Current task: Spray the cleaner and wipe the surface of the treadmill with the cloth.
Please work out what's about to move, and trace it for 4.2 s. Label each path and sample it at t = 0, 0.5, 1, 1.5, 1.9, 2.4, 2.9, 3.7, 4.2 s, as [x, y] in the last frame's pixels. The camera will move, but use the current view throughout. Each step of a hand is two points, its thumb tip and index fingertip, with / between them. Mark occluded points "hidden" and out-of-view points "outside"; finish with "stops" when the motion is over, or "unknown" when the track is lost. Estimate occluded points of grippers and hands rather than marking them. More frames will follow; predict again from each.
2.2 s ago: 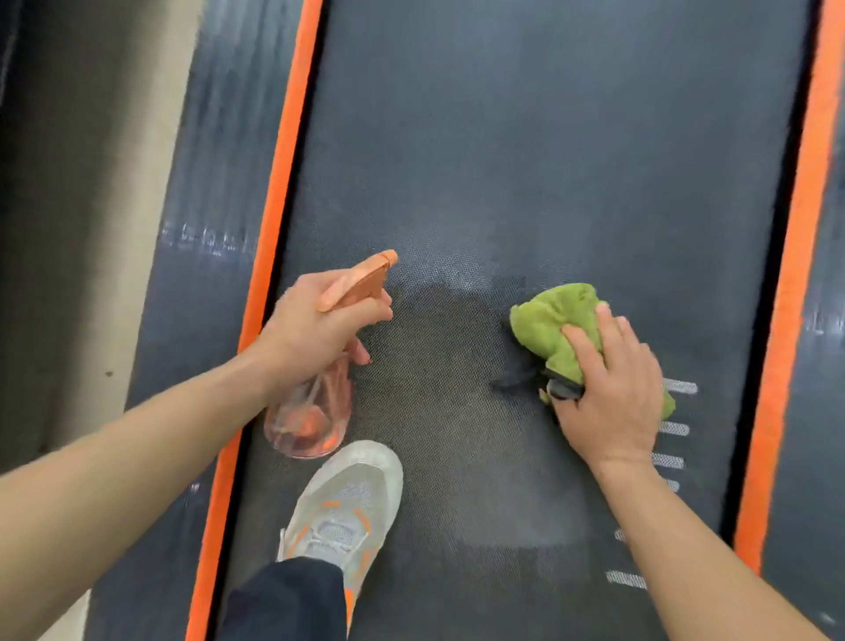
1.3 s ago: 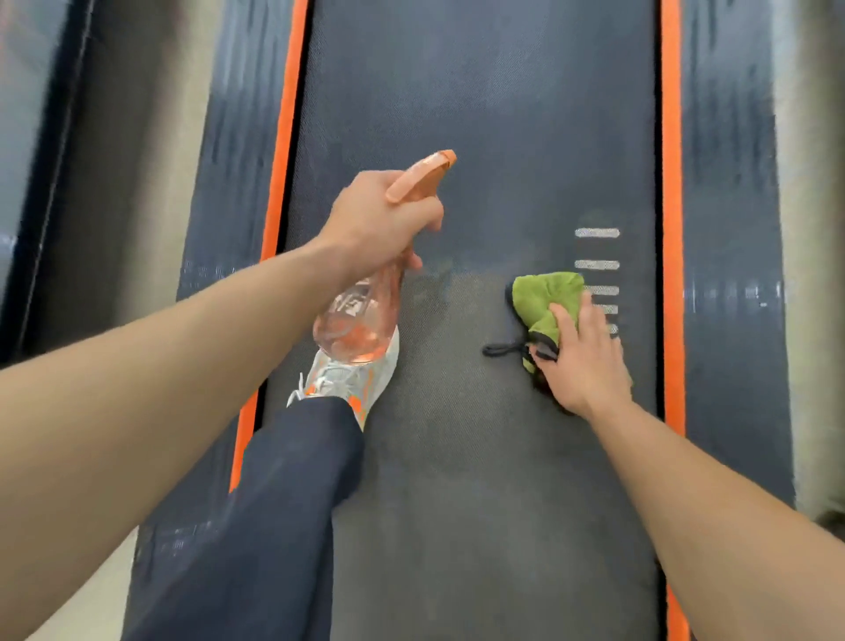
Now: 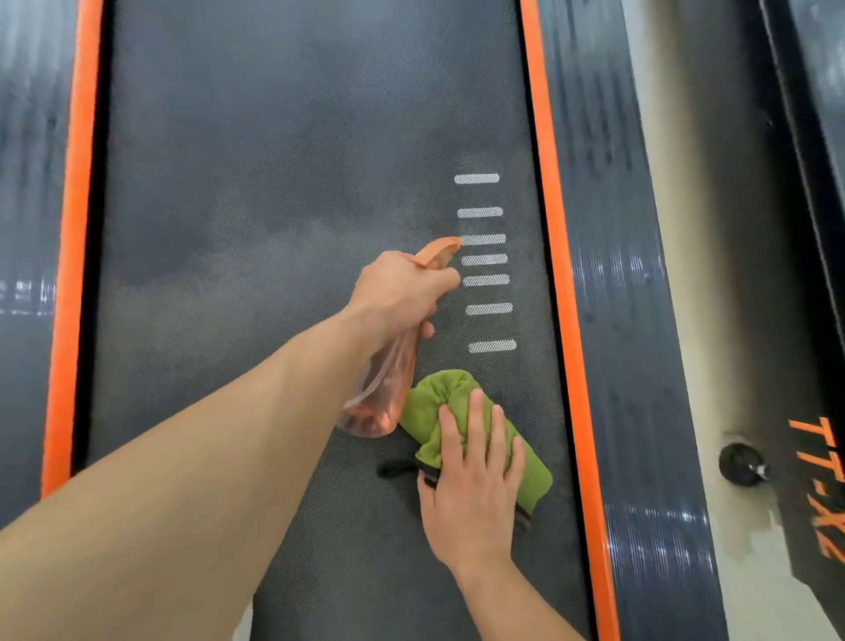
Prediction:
orange translucent spray bottle: [396, 346] [401, 325] [418, 281] [418, 286] [418, 298] [434, 291] [428, 311] [392, 312] [351, 254]
green cloth with dark trim: [470, 440] [469, 440] [468, 439] [468, 439] [469, 440] [467, 441] [469, 442] [473, 439] [477, 162]
left hand: [448, 279]/[442, 292] [465, 265]/[450, 274] [467, 214]/[457, 222] [466, 219]/[461, 229] [475, 235]/[468, 245] [489, 234]/[495, 221] [467, 250]/[475, 245] [423, 244]/[424, 223] [382, 185]/[389, 186]
right hand: [418, 484]/[448, 414] [417, 488]/[447, 414] [425, 473]/[448, 414] [421, 477]/[447, 414] [415, 490]/[445, 415] [413, 491]/[444, 416] [414, 489]/[447, 413] [431, 485]/[450, 405] [454, 167]/[475, 127]

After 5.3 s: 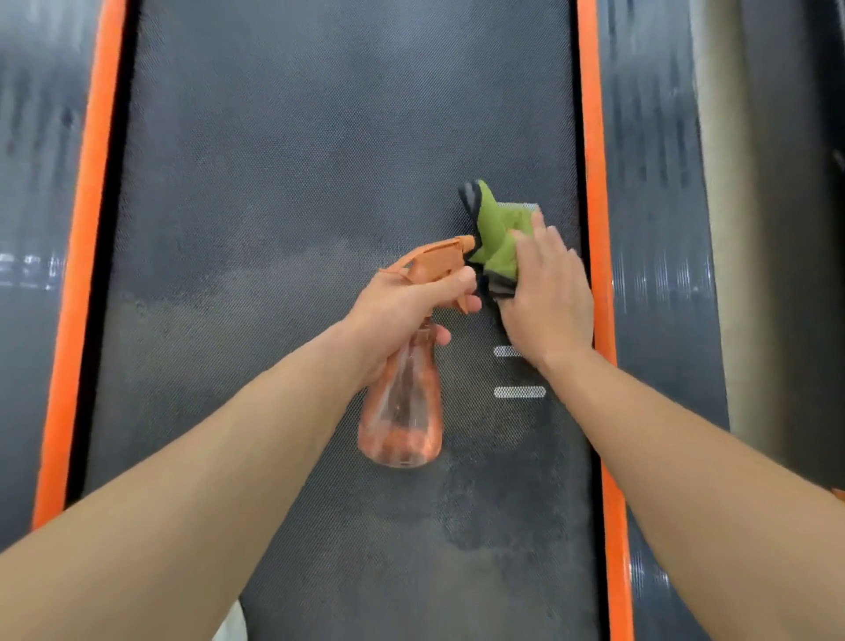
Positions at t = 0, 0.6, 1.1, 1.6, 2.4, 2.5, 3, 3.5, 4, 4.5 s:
orange translucent spray bottle: [412, 357] [430, 475] [428, 539] [395, 602] [332, 510] [327, 514] [291, 490] [316, 566] [313, 585] outside
green cloth with dark trim: [512, 248] [523, 546] [522, 551] [523, 585] [518, 451] [496, 478] [404, 341] [457, 532] [469, 542] [486, 554]
left hand: [466, 268]/[470, 252] [480, 396]/[482, 398] [494, 454]/[495, 422] [467, 501]/[459, 487] [381, 405]/[387, 383] [369, 406]/[375, 379] [325, 391]/[330, 399] [361, 460]/[361, 467] [367, 479]/[366, 446] [352, 566]/[349, 530]
right hand: [507, 290]/[517, 244] [509, 622]/[526, 526] [499, 629]/[523, 537] outside/[523, 568] [522, 515]/[517, 432] [511, 542]/[491, 453] [410, 391]/[393, 327] [468, 586]/[446, 501] [482, 598]/[463, 513] [500, 614]/[488, 525]

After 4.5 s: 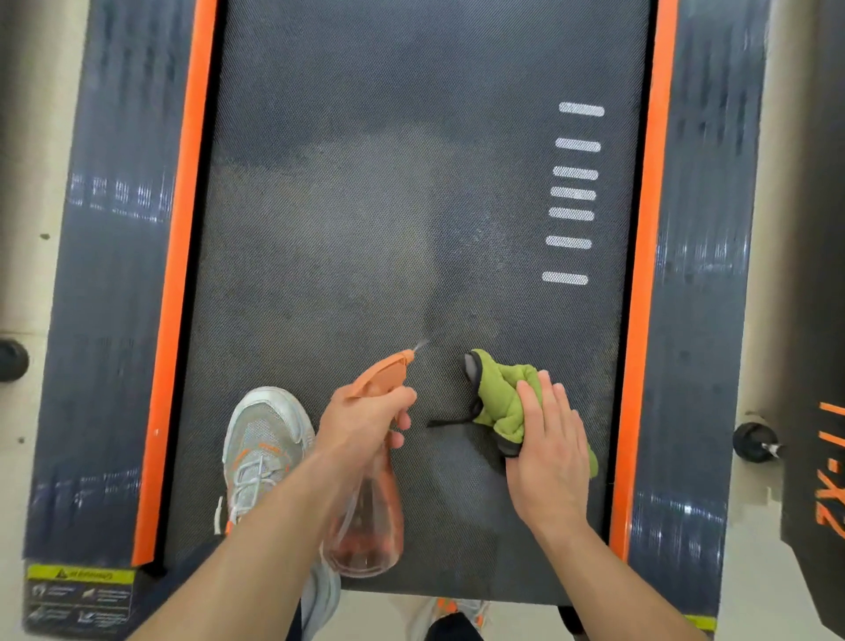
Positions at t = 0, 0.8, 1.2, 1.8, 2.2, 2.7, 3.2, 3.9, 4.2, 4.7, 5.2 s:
orange translucent spray bottle: [372, 469] [361, 332] [351, 353] [382, 375] [361, 365] [326, 335] [331, 393] [330, 458] [296, 358] [299, 420] [273, 375]
green cloth with dark trim: [519, 410] [470, 192] [476, 200] [515, 190] [458, 416] [473, 331] [473, 330] [491, 359] [482, 323] [482, 328] [419, 222]
left hand: [421, 386]/[416, 365] [386, 259]/[382, 235] [382, 282]/[381, 254] [427, 309]/[421, 284] [406, 297]/[405, 264] [358, 264]/[359, 243] [361, 320]/[359, 288] [353, 378]/[338, 344] [308, 283]/[308, 263] [327, 333]/[325, 307] [297, 297]/[284, 264]
right hand: [525, 457]/[525, 384] [450, 224]/[459, 179] [482, 231]/[470, 176] [522, 236]/[513, 181] [479, 449]/[436, 397] [467, 367]/[462, 306] [464, 366]/[463, 305] [490, 402]/[483, 341] [478, 372]/[475, 307] [475, 373]/[475, 308] [411, 255]/[409, 198]

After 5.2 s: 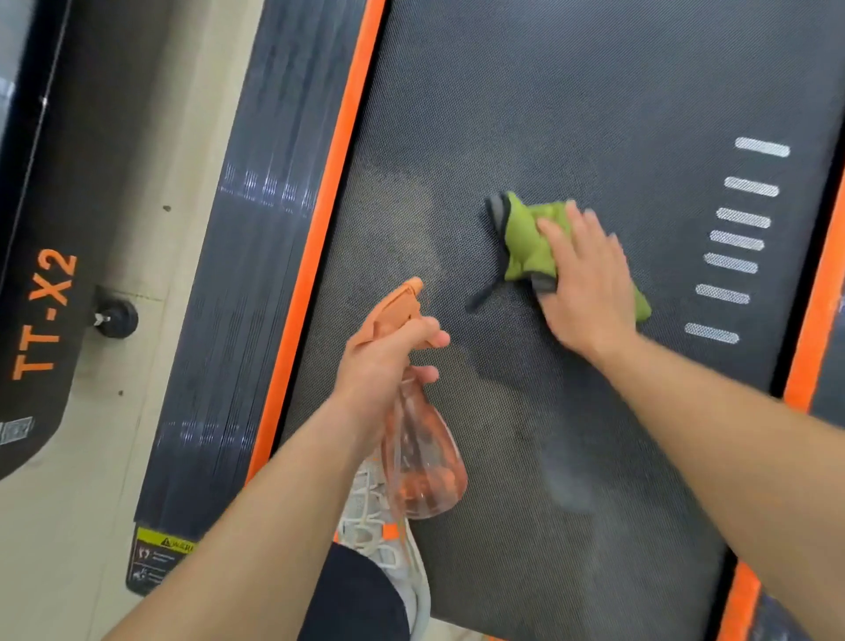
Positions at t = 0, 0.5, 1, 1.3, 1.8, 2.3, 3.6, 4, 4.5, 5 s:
orange translucent spray bottle: [412, 400] [360, 344] [325, 378] [339, 445] [341, 421] [327, 367] [318, 358] [293, 453] [271, 432] [274, 390]
green cloth with dark trim: [554, 251] [484, 362] [458, 315] [470, 355] [469, 368] [481, 395] [481, 394] [478, 395] [457, 195] [395, 275]
left hand: [445, 323]/[437, 287] [397, 259]/[401, 247] [363, 291]/[367, 275] [380, 355]/[380, 310] [382, 353]/[379, 304] [362, 301]/[361, 278] [347, 288]/[342, 284] [328, 366]/[327, 333] [323, 348]/[316, 304] [320, 316]/[308, 276]
right hand: [538, 284]/[548, 224] [511, 387]/[458, 348] [473, 361]/[438, 299] [467, 386]/[445, 330] [462, 402]/[460, 339] [452, 421]/[480, 369] [460, 437]/[479, 370] [459, 432]/[480, 370] [434, 214]/[459, 171] [412, 302]/[375, 249]

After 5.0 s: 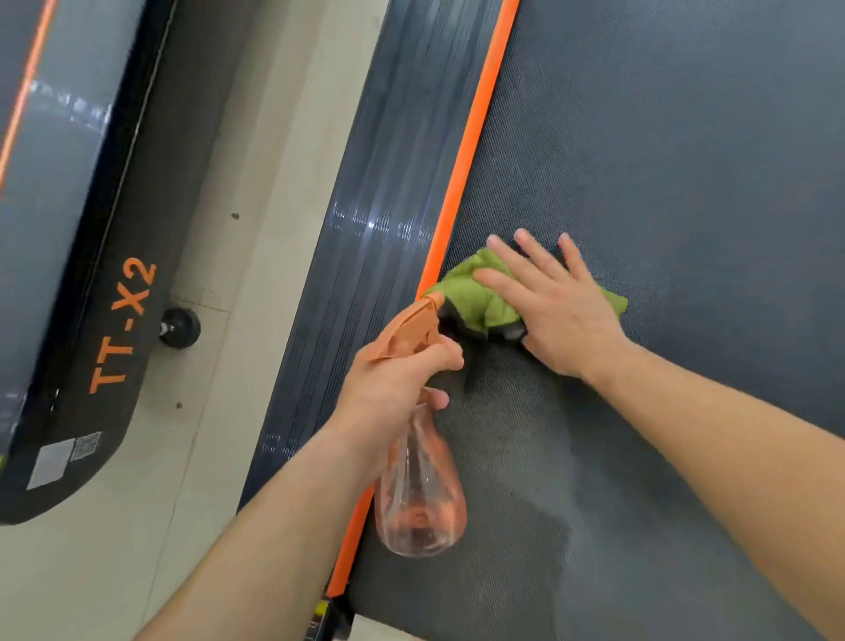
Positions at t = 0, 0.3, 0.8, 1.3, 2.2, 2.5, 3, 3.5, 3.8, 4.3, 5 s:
orange translucent spray bottle: [417, 431] [429, 405] [455, 456] [524, 580] outside outside outside outside outside outside outside
green cloth with dark trim: [508, 297] [514, 249] [566, 303] [586, 569] outside outside outside outside outside outside [814, 640]
left hand: [469, 348]/[454, 302] [487, 329]/[481, 280] [513, 377]/[507, 329] [598, 505]/[601, 484] outside outside outside outside outside outside outside
right hand: [523, 328]/[489, 269] [510, 294]/[500, 228] [561, 353]/[558, 283] [593, 630]/[576, 542] outside outside outside outside outside outside [754, 639]/[807, 596]

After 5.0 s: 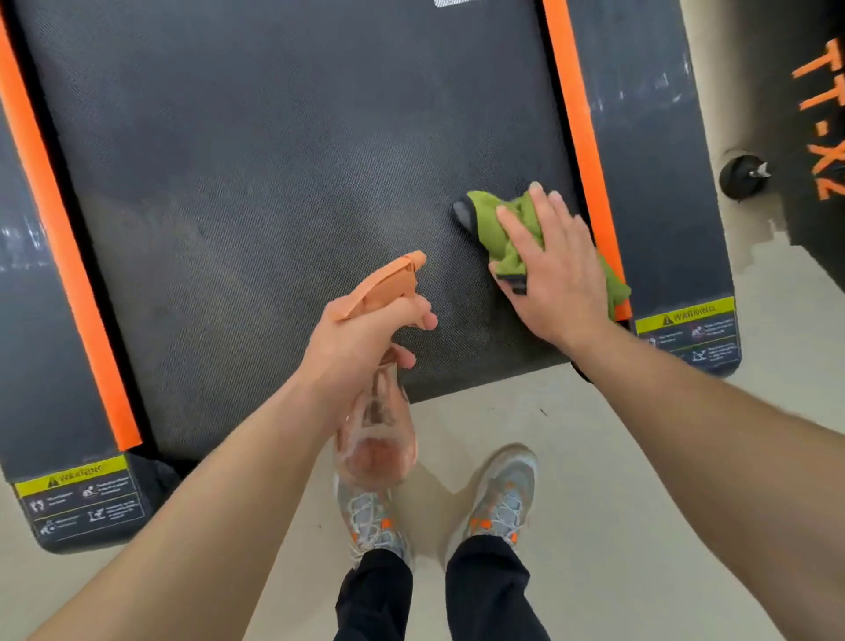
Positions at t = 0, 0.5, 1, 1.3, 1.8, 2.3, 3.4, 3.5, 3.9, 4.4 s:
orange translucent spray bottle: [379, 373] [366, 356] [407, 361] [398, 398] [345, 450] [335, 462] [306, 538] [298, 526] [286, 458] [247, 460]
green cloth with dark trim: [528, 244] [481, 328] [507, 334] [502, 274] [448, 380] [499, 370] [479, 277] [437, 225] [412, 370] [380, 360]
left hand: [423, 297]/[425, 258] [393, 283]/[386, 249] [447, 288]/[449, 257] [436, 324]/[438, 293] [378, 362]/[371, 319] [361, 368]/[350, 344] [359, 447]/[347, 430] [340, 432]/[330, 411] [312, 381]/[302, 343] [265, 379]/[255, 342]
right hand: [500, 276]/[506, 213] [473, 368]/[444, 312] [500, 371]/[479, 317] [509, 294]/[498, 235] [474, 422]/[445, 372] [511, 377]/[499, 333] [487, 297]/[483, 249] [454, 239]/[443, 188] [422, 395]/[380, 362] [395, 394]/[357, 355]

